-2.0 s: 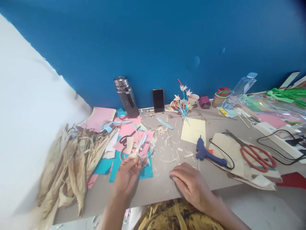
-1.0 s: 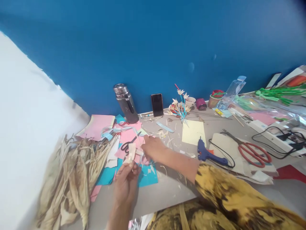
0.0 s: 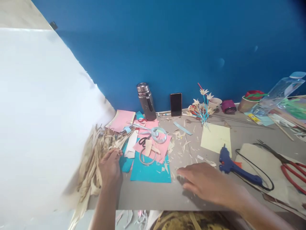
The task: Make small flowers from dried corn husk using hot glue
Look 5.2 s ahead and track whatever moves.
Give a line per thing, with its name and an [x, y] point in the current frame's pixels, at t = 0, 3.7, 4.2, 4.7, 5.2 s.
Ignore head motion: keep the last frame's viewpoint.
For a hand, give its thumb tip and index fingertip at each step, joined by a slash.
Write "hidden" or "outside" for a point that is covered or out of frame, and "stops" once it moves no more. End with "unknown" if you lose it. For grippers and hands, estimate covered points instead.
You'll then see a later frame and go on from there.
right hand: [186, 183]/[185, 183] [216, 186]/[213, 191] [291, 141]/[276, 147] [279, 146]/[268, 149] [268, 147]/[263, 148]

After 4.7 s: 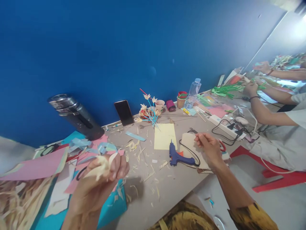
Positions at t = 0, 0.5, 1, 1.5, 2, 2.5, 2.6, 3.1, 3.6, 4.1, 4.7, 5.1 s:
small corn husk flower: [103, 167] [123, 154] [137, 158] [144, 163] [147, 164] [145, 163] [146, 163] [149, 166] [150, 165] [147, 163] [151, 169] [152, 169]
left hand: [103, 169]/[98, 176] [126, 158]/[121, 165] [139, 164]/[136, 167] [144, 166]/[143, 168] [147, 169]/[145, 170] [145, 168]/[144, 170] [145, 168]/[144, 169] [148, 169]/[148, 171] [146, 167]/[147, 170] [144, 166]/[143, 169] [148, 168]/[148, 173] [148, 170]/[149, 173]
right hand: [198, 133]/[195, 136] [193, 136]/[192, 136] [153, 165]/[151, 169] [146, 165]/[145, 165] [148, 167]/[146, 166] [147, 168]/[148, 172] [148, 167]/[148, 170] [152, 163]/[153, 165] [152, 160]/[156, 166] [156, 157]/[154, 164] [155, 163]/[156, 167] [154, 162]/[157, 168]

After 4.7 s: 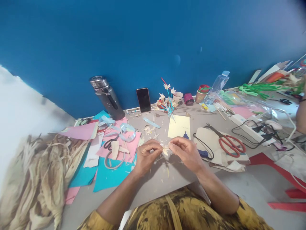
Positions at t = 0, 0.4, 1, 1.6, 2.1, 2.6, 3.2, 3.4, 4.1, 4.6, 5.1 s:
small corn husk flower: [165, 149] [166, 149] [166, 151] [165, 151] [166, 152] [166, 153] [166, 153] [165, 151] [160, 146] [163, 150] [163, 150]
left hand: [163, 148]/[163, 152] [162, 149]/[163, 152] [161, 150]/[163, 154] [162, 149]/[163, 153] [162, 149]/[164, 154] [163, 150]/[163, 154] [163, 152]/[164, 155] [163, 150]/[165, 153] [162, 149]/[161, 151] [165, 152]/[164, 153] [168, 154]/[166, 156]
right hand: [169, 144]/[169, 149] [169, 143]/[171, 150] [168, 145]/[170, 152] [168, 146]/[168, 153] [169, 145]/[169, 152] [168, 147]/[168, 154] [167, 148]/[168, 156] [171, 143]/[167, 149] [167, 155]/[166, 154] [167, 151]/[167, 153] [168, 151]/[166, 153]

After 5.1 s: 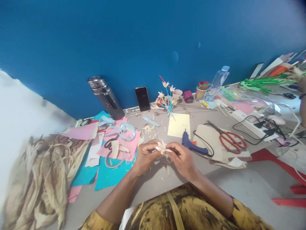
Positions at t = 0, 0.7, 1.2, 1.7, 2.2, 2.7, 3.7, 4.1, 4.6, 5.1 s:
small corn husk flower: [162, 148] [162, 148] [163, 150] [164, 149] [165, 151] [165, 150] [166, 150] [168, 151] [170, 153] [173, 155]
left hand: [166, 152]/[165, 154] [167, 152]/[164, 153] [170, 156]/[165, 156] [167, 153]/[166, 156] [165, 152]/[168, 155] [164, 151]/[169, 156] [168, 154]/[170, 155] [166, 153]/[168, 157] [169, 155]/[170, 158] [167, 155]/[168, 161]
right hand: [167, 149]/[166, 151] [167, 149]/[168, 151] [165, 151]/[168, 153] [167, 151]/[169, 154] [169, 150]/[169, 151] [169, 147]/[170, 150] [169, 152]/[171, 154] [170, 156]/[169, 154] [171, 155]/[169, 153] [200, 142]/[197, 142]

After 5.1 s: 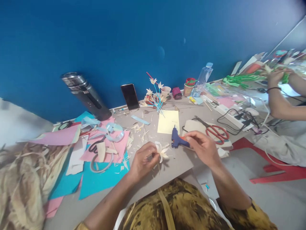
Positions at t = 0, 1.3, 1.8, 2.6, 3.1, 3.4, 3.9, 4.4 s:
blue hot glue gun: [179, 140] hidden [187, 149] [186, 151] [186, 151] [186, 150] [189, 151] [184, 135]

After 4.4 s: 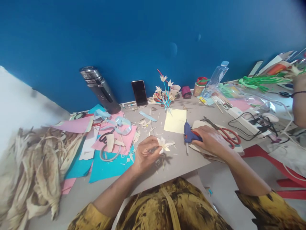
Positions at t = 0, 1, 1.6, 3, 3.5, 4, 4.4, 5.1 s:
small corn husk flower: [164, 146] [157, 141] [159, 144] [165, 137] [165, 131] [158, 139] [157, 144] [156, 142]
left hand: [163, 146]/[164, 150] [161, 146]/[162, 148] [162, 147]/[164, 148] [158, 140]/[158, 142] [150, 138]/[150, 147] [156, 143]/[156, 138] [157, 146]/[157, 143] [155, 145]/[158, 143]
right hand: [193, 139]/[192, 133] [170, 146]/[168, 147] [162, 148]/[163, 150] [163, 141]/[163, 145] [162, 138]/[164, 143] [157, 141]/[157, 143] [156, 144]/[156, 145] [156, 145]/[156, 147]

